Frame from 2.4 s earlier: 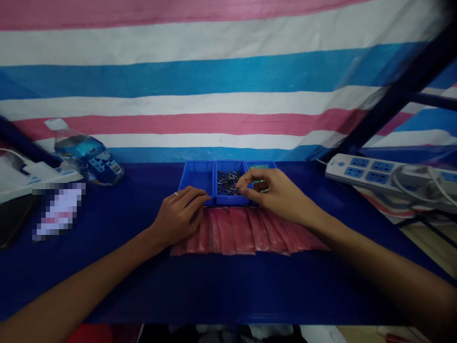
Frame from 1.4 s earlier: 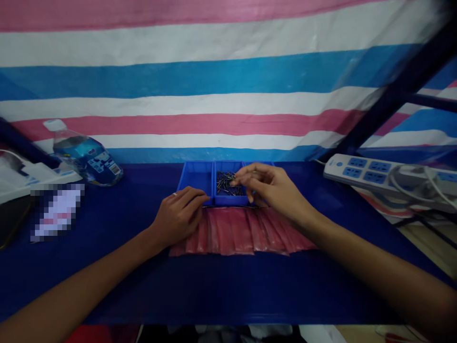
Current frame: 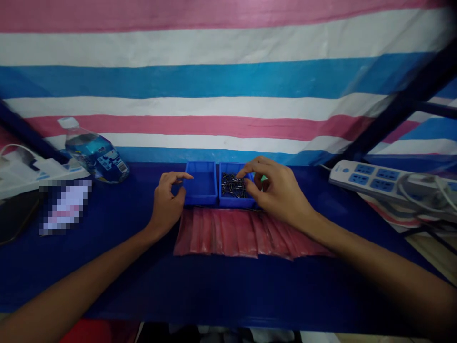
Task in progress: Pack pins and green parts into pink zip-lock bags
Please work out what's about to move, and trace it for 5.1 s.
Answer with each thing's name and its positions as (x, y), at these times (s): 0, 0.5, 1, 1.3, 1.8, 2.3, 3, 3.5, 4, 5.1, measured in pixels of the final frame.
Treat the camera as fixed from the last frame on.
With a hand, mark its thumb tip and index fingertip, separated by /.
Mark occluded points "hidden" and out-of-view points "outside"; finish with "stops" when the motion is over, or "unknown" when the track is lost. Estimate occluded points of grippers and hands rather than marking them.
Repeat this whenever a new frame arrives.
left hand: (182, 187)/(192, 179) (184, 188)/(194, 180) (185, 188)/(194, 180) (184, 189)/(197, 181) (216, 200)/(226, 191) (219, 201)/(228, 198) (209, 204)/(221, 198) stops

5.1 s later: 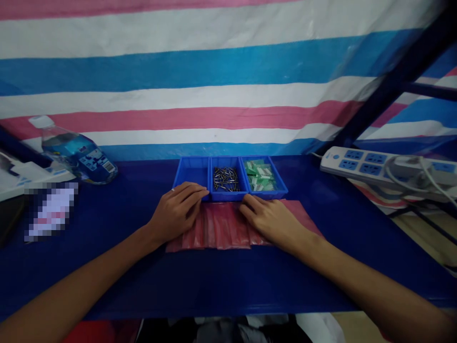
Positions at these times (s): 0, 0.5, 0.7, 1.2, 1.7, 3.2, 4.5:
left hand: (200, 201)/(212, 194) (200, 201)/(211, 193) (200, 201)/(211, 193) (200, 201)/(211, 193) (201, 202)/(212, 193) (200, 202)/(212, 192) (205, 211)/(217, 201)
right hand: (250, 213)/(245, 213) (255, 192)/(251, 180) (268, 196)/(260, 195) (258, 213)/(247, 208) (251, 200)/(245, 177) (268, 190)/(262, 167) (273, 229)/(256, 210)

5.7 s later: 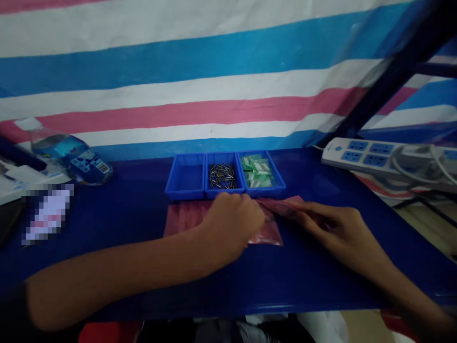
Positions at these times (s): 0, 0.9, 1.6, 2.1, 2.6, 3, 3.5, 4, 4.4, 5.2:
pink zip-lock bag with parts: (287, 207) (290, 225) (290, 225) (290, 225) (274, 216) (271, 220) (266, 217) (210, 177) (219, 190) (227, 187)
right hand: (294, 213)/(282, 203) (224, 167)/(220, 169) (270, 233)/(253, 210) (262, 244)/(246, 214) (263, 221)/(271, 218) (262, 217)/(276, 229) (256, 214)/(275, 222) (240, 185)/(251, 196) (251, 197)/(255, 188) (263, 194)/(262, 187)

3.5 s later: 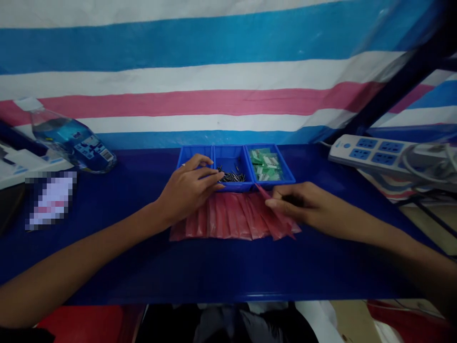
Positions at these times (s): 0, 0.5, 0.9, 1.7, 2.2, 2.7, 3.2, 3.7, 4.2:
pink zip-lock bag with parts: (278, 210) (228, 166) (234, 180) (244, 177) (246, 163) (219, 195) (216, 186) (191, 158) (191, 157)
left hand: (226, 188)/(229, 179) (218, 180)/(221, 167) (215, 186)/(210, 176) (196, 181)/(199, 177) (190, 187)/(196, 181) (220, 205)/(213, 181) (211, 186)/(203, 161) (192, 171)/(196, 157) (187, 144)/(189, 141)
right hand: (268, 206)/(286, 215) (259, 174)/(268, 186) (266, 189)/(270, 180) (278, 186)/(278, 179) (284, 195)/(278, 188) unknown

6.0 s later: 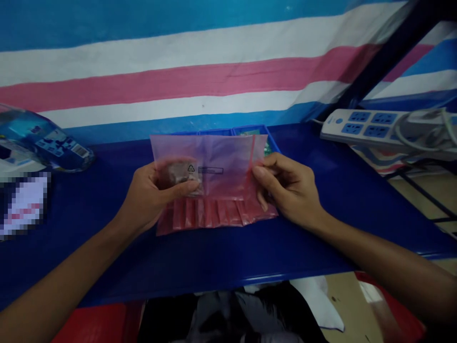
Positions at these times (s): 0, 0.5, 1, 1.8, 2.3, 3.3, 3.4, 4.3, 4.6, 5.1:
pink zip-lock bag with parts: (211, 167) (219, 160) (216, 159) (223, 172) (194, 190) (174, 149) (179, 153) stops
left hand: (199, 185)/(193, 163) (193, 175)/(193, 166) (174, 174)/(169, 163) (195, 181)/(185, 165) (206, 194)/(193, 177) (161, 152)/(158, 139) (168, 157)/(168, 148) (189, 176)/(189, 163) (190, 177)/(190, 162) (190, 177)/(191, 166)
right hand: (257, 174)/(256, 178) (262, 169)/(263, 165) (258, 181)/(249, 167) (261, 170)/(266, 166) (235, 238)/(221, 172) (253, 186)/(241, 176) (252, 189)/(239, 182) (259, 189)/(242, 186) (259, 188)/(244, 186) (246, 198)/(255, 202)

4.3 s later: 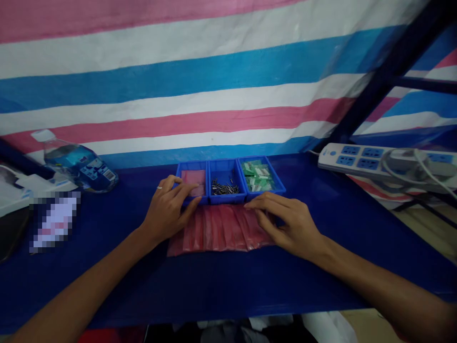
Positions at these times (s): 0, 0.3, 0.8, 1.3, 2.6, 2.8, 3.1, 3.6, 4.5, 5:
pink zip-lock bag with parts: (257, 231) (257, 231) (257, 226) (226, 224) (225, 193) (219, 203) (222, 195) (232, 197) (222, 201) (184, 176)
left hand: (198, 200)/(199, 188) (200, 201)/(200, 187) (199, 200)/(201, 191) (233, 254)/(241, 215) (205, 205)/(201, 196) (194, 207)/(190, 204) (187, 198)/(189, 206) (196, 195)/(194, 193) (217, 219)/(220, 204) (180, 178)/(178, 165)
right hand: (260, 214)/(245, 211) (260, 213)/(247, 211) (250, 222)/(259, 227) (239, 246)/(245, 254) (261, 201)/(260, 195) (265, 209)/(261, 199) (263, 213)/(258, 204) (273, 196)/(273, 200) (248, 219)/(232, 211) (255, 214)/(241, 211)

